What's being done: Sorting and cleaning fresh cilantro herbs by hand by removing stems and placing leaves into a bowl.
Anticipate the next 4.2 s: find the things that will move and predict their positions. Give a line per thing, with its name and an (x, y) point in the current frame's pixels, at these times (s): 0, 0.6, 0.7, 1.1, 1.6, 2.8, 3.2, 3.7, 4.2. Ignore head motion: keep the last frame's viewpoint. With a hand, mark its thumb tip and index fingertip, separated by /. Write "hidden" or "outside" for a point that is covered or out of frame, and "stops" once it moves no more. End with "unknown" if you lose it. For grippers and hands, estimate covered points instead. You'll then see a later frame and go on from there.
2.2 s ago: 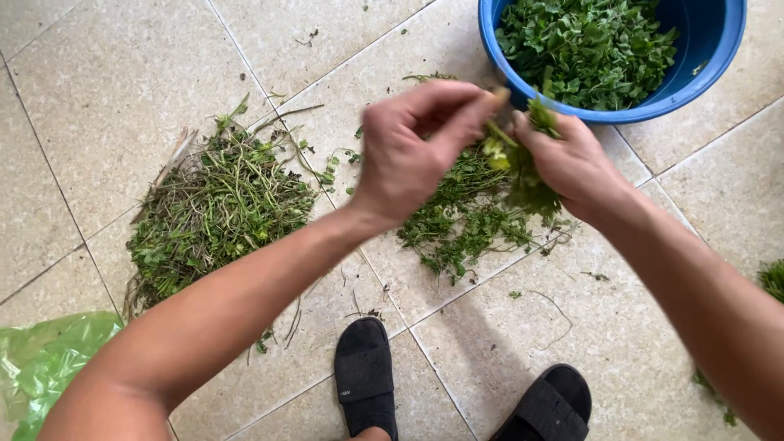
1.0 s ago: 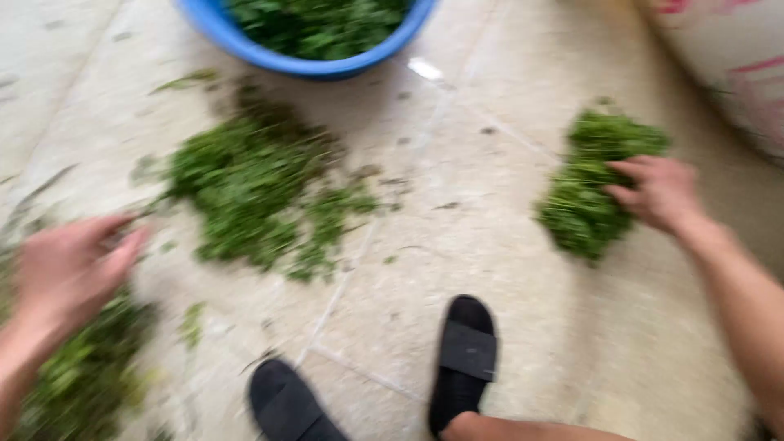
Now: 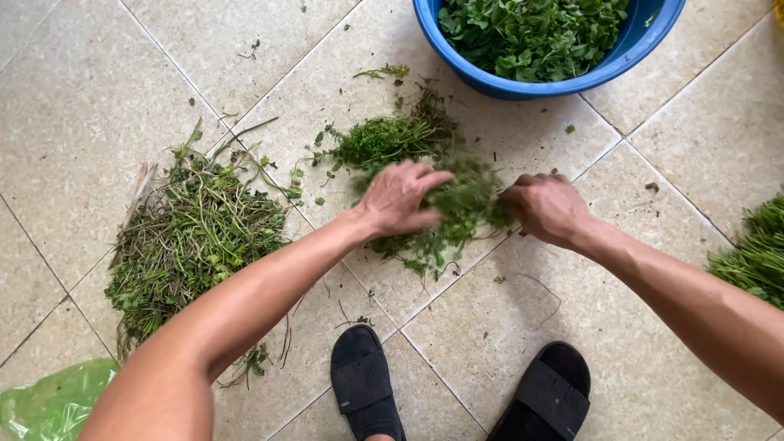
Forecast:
pile of leafy untrimmed cilantro: (423, 178) (425, 182) (424, 185) (413, 185) (418, 188) (411, 199) stops
cilantro sprig: hidden hidden hidden hidden (458, 182) (471, 164) (445, 142) (442, 141) (446, 103)
left hand: (433, 203)/(447, 171) (452, 220)/(456, 197) (434, 224)/(443, 191) (429, 206)/(426, 182) (417, 214)/(410, 209) (409, 130)/(411, 135) (461, 122)/(458, 122) (453, 97)/(465, 108) (440, 94)/(442, 90)
right hand: (508, 209)/(502, 204) (490, 211)/(490, 198) (493, 209)/(495, 200) (476, 203)/(469, 192) (500, 181)/(499, 176) (526, 158)/(526, 149) (501, 115)/(502, 86) (481, 130)/(457, 136) (468, 129)/(445, 144)

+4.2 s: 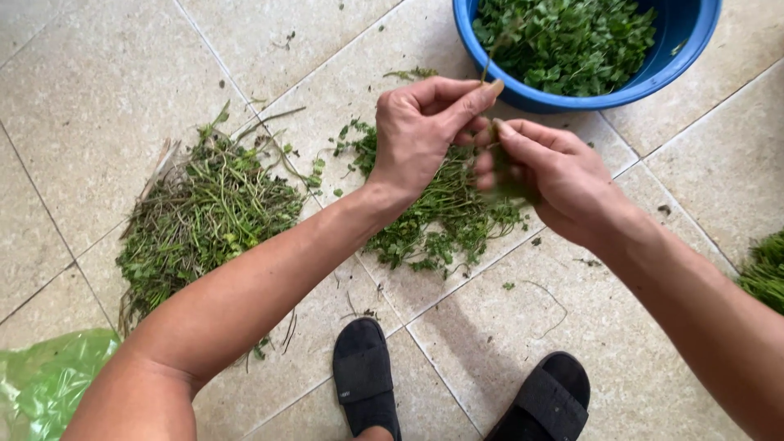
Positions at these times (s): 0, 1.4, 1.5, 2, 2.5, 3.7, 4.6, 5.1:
small handful of cilantro leaves: (512, 181) (582, 138) (576, 139) (550, 144) (524, 149) (298, 169) (525, 131) (499, 144)
cilantro sprig: hidden (498, 144) (485, 147) (500, 155) (468, 152) (255, 183) (469, 119) (467, 135)
left hand: (485, 93)/(485, 91) (398, 181)/(397, 176) (422, 162)/(422, 147) (498, 160)/(506, 137) (477, 130)/(474, 129) (238, 170)/(257, 180) (459, 94)/(453, 94) (464, 106)/(453, 112)
right hand: (506, 131)/(481, 143) (550, 155)/(551, 165) (545, 149)/(548, 164) (515, 144)/(518, 170) (485, 150)/(491, 155) (258, 181)/(268, 176) (493, 117)/(481, 119) (468, 133)/(476, 127)

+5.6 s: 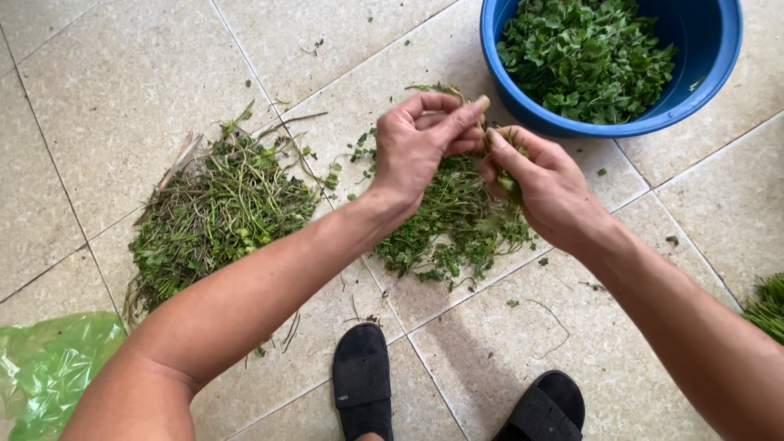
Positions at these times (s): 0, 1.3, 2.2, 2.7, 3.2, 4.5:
small handful of cilantro leaves: (508, 172) (540, 134) (553, 91) (516, 153) (521, 176) (512, 166)
cilantro sprig: hidden (477, 162) (470, 178) (476, 129) (473, 128) hidden
left hand: (472, 107)/(465, 105) (442, 200)/(438, 194) (491, 129)/(486, 133) (474, 104)/(467, 106) (462, 94)/(458, 93) (454, 200)/(460, 165)
right hand: (499, 138)/(476, 151) (508, 138)/(516, 144) (517, 90)/(527, 97) (487, 148)/(483, 155) (506, 136)/(488, 159) (486, 187)/(500, 191)

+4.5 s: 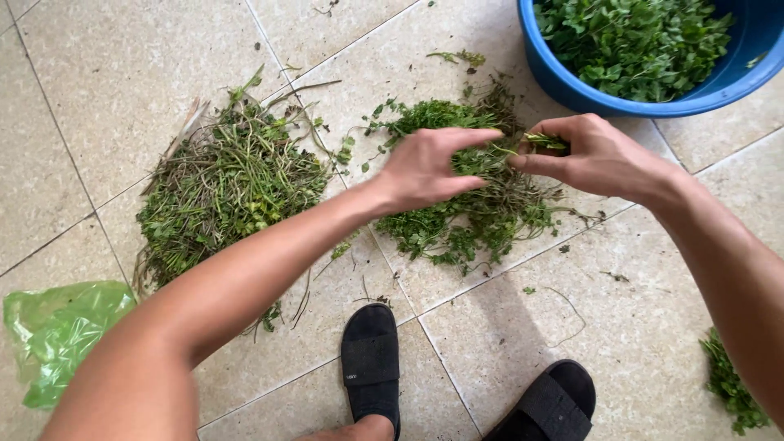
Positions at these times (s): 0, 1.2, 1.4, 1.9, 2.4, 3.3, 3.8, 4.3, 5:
small handful of cilantro leaves: (546, 145) (567, 128) (569, 118) (566, 130) (505, 163) (544, 127) (563, 100) (585, 115) (558, 123)
cilantro sprig: (490, 157) (531, 136) (536, 123) (533, 84) hidden hidden hidden hidden hidden
cilantro sprig: hidden hidden hidden hidden hidden (494, 145) (536, 120) (518, 107) (524, 92)
left hand: (480, 179)/(489, 141) (522, 91)/(521, 95) (527, 85)/(527, 94) (521, 74)/(525, 70) (284, 179)/(270, 171) (507, 101)/(503, 101) (535, 69)/(526, 68) (498, 26)/(494, 29) (534, 67)/(539, 60)
right hand: (516, 167)/(529, 172) (538, 120)/(524, 133) (544, 110)/(522, 130) (549, 105)/(529, 123) (491, 167)/(497, 171) (517, 132)/(510, 134) (542, 87)/(529, 106) (569, 95)/(543, 125) (539, 113)/(533, 135)

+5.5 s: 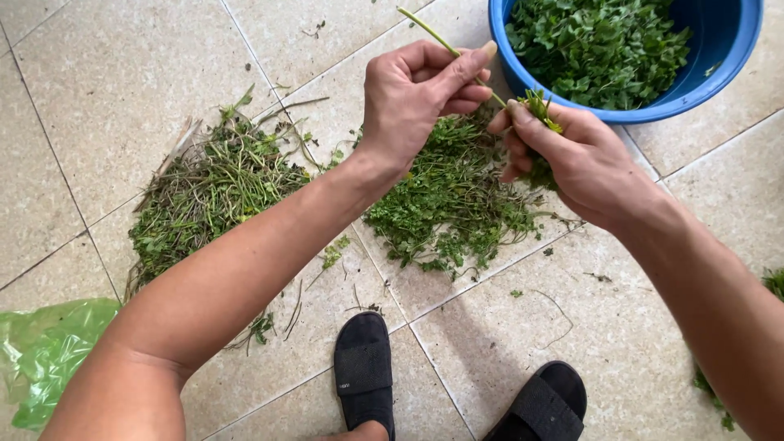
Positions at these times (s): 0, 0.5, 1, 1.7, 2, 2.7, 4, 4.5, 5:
small handful of cilantro leaves: (537, 132) (516, 156) (529, 126) (658, 42) (634, 39) (563, 108) (554, 122) (545, 148) (544, 127)
cilantro sprig with brown stem: hidden hidden (462, 157) (536, 117) (537, 130) (509, 121) (516, 150) (508, 124) (517, 119)
left hand: (475, 57)/(477, 62) (323, 147)/(323, 144) (426, 169)/(423, 129) (440, 125)/(446, 105) (526, 139)/(532, 126) (528, 89)/(535, 84) (518, 71)/(512, 75) (506, 57)/(497, 57) (518, 91)/(516, 78)
right hand: (520, 109)/(495, 134) (506, 163)/(509, 164) (493, 133)/(521, 134) (605, 24)/(620, 56) (580, 33)/(588, 51) (530, 116)/(526, 110) (530, 116)/(516, 133) (515, 141)/(509, 152) (525, 117)/(523, 135)

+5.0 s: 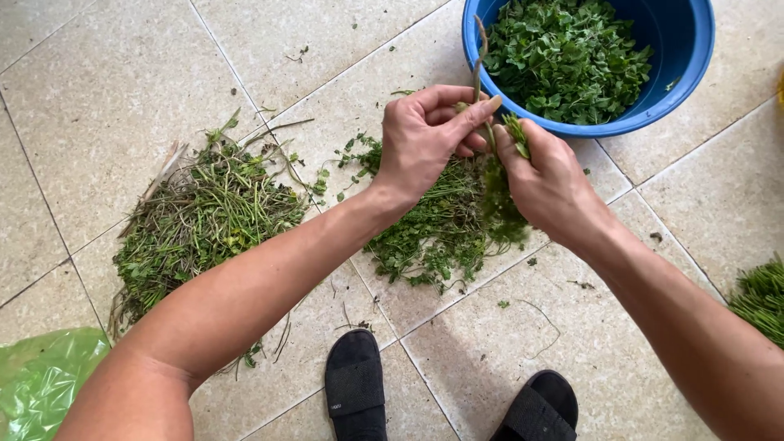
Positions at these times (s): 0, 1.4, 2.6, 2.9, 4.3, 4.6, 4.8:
small handful of cilantro leaves: (516, 141) (567, 116) (504, 150) (508, 146) (495, 154) (476, 198) (500, 145)
cilantro sprig with brown stem: (490, 135) (476, 134) (453, 101) (429, 86) hidden hidden hidden
cilantro sprig: hidden hidden hidden hidden (435, 159) (411, 127) (415, 139)
left hand: (488, 108)/(486, 97) (470, 92)/(461, 88) (451, 74)/(445, 83) (447, 83)/(438, 91) (461, 109)/(461, 106) (413, 45)/(411, 56) (421, 61)/(417, 80)
right hand: (498, 133)/(497, 149) (549, 97)/(533, 127) (477, 158)/(475, 152) (503, 130)/(495, 150) (467, 174)/(463, 128) (467, 216)/(471, 177) (482, 166)/(471, 134)

